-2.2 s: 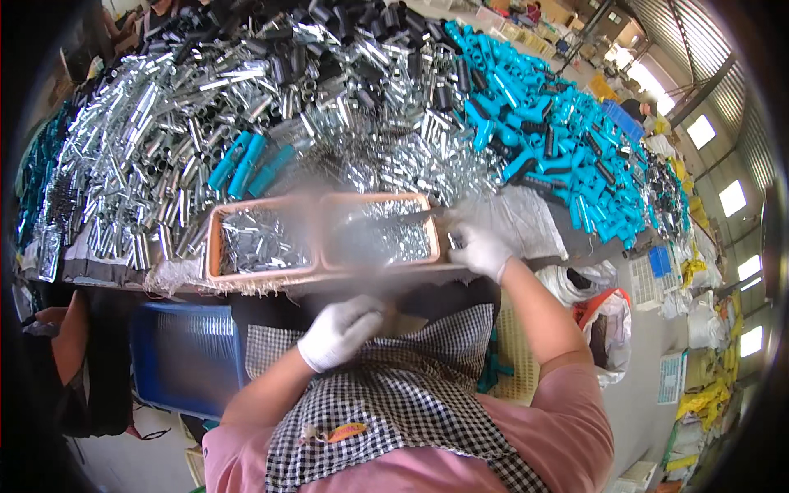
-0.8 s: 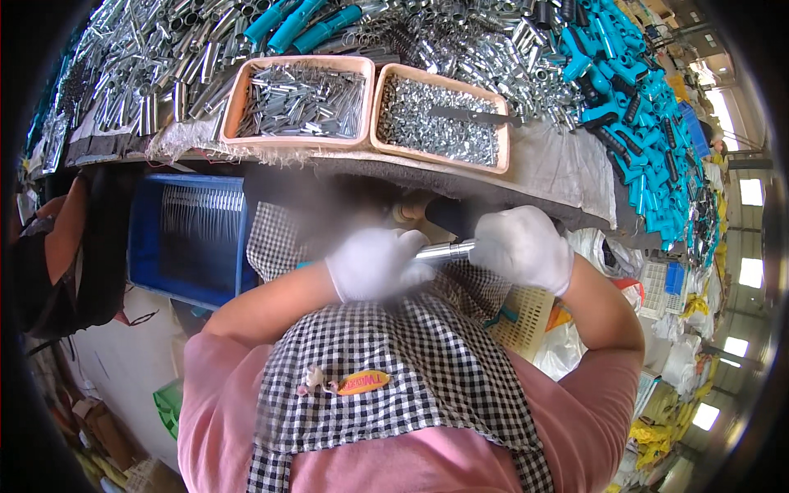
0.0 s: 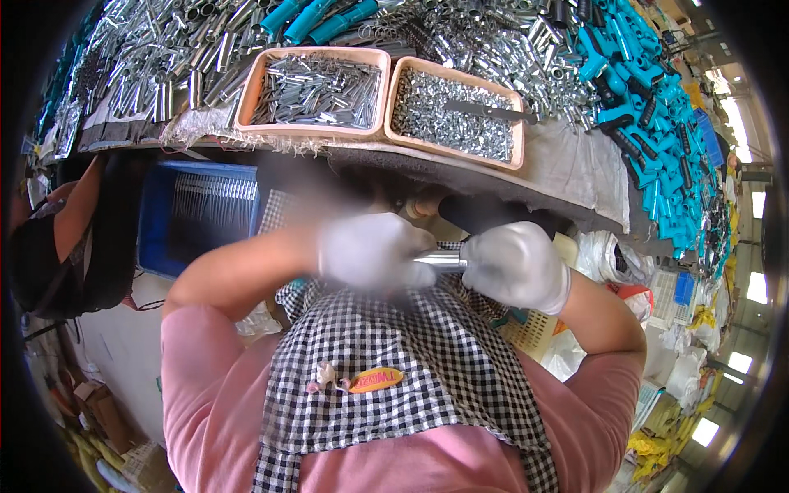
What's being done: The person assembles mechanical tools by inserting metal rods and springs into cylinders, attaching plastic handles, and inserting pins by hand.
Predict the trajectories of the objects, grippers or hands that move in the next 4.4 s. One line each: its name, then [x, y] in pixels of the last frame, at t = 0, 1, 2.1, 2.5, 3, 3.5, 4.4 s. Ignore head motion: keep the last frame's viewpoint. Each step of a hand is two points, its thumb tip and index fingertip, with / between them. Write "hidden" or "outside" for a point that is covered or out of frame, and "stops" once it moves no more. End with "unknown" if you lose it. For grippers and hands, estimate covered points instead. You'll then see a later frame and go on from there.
teal pistol-grip tool with metal barrel: [422, 260] [372, 258] [407, 255] [365, 248] [341, 233] [434, 208] [441, 225]
short metal end cylinder: [466, 260] [464, 251] [451, 253] [449, 250] [448, 244] [343, 184] hidden
left hand: [426, 292]/[412, 285] [416, 281]/[407, 253] [411, 273]/[400, 259] [407, 267]/[397, 244] [395, 254]/[393, 229] [382, 180]/[404, 186] [441, 221]/[447, 227]
right hand: [467, 270]/[472, 258] [452, 272]/[465, 241] [448, 268]/[450, 244] [440, 264]/[450, 246] [445, 218]/[446, 267] [479, 234]/[457, 213] [439, 230]/[436, 234]

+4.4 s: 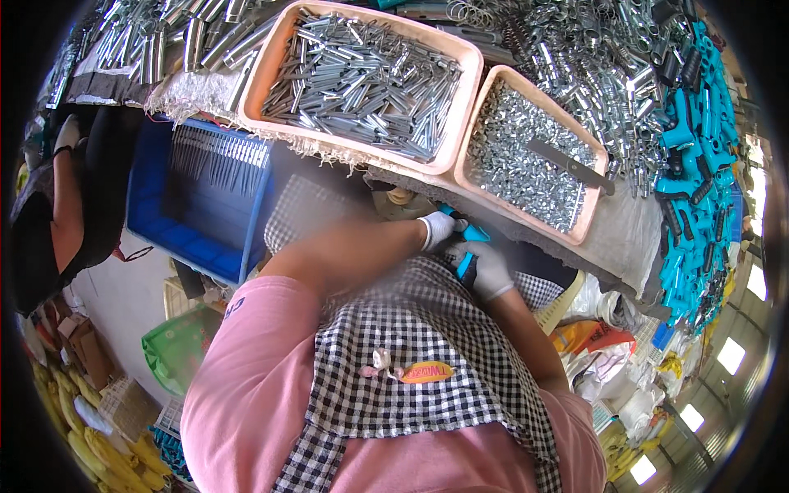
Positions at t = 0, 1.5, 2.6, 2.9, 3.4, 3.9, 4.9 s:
teal pistol-grip tool with metal barrel: [465, 234] hidden [502, 327] [498, 343] [496, 297] hidden hidden
left hand: [464, 225]/[468, 232] [432, 226]/[429, 221] [501, 297]/[489, 300] [527, 228]/[545, 224] [512, 173]/[525, 157] [524, 195]/[535, 181] [433, 78]/[428, 26]
right hand: [464, 245]/[459, 247] [449, 195]/[447, 185] [501, 314]/[489, 312] [497, 337]/[489, 326] [480, 306]/[482, 305] [529, 289]/[528, 278] [638, 89]/[655, 78]

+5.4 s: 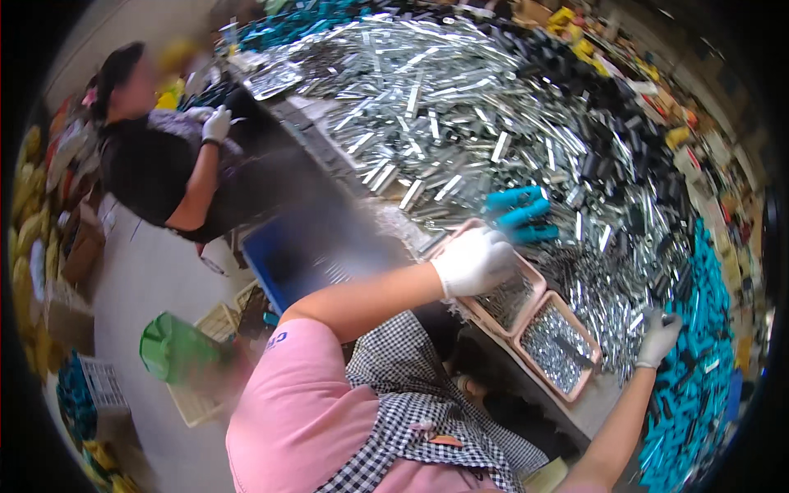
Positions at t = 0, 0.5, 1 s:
short metal end cylinder: hidden [557, 391] [552, 408]
left hand: [503, 275]/[507, 253] [524, 183]/[520, 166] [556, 156]/[561, 147]
right hand: [656, 312]/[660, 318] [571, 388]/[560, 367] [565, 394]/[563, 373]

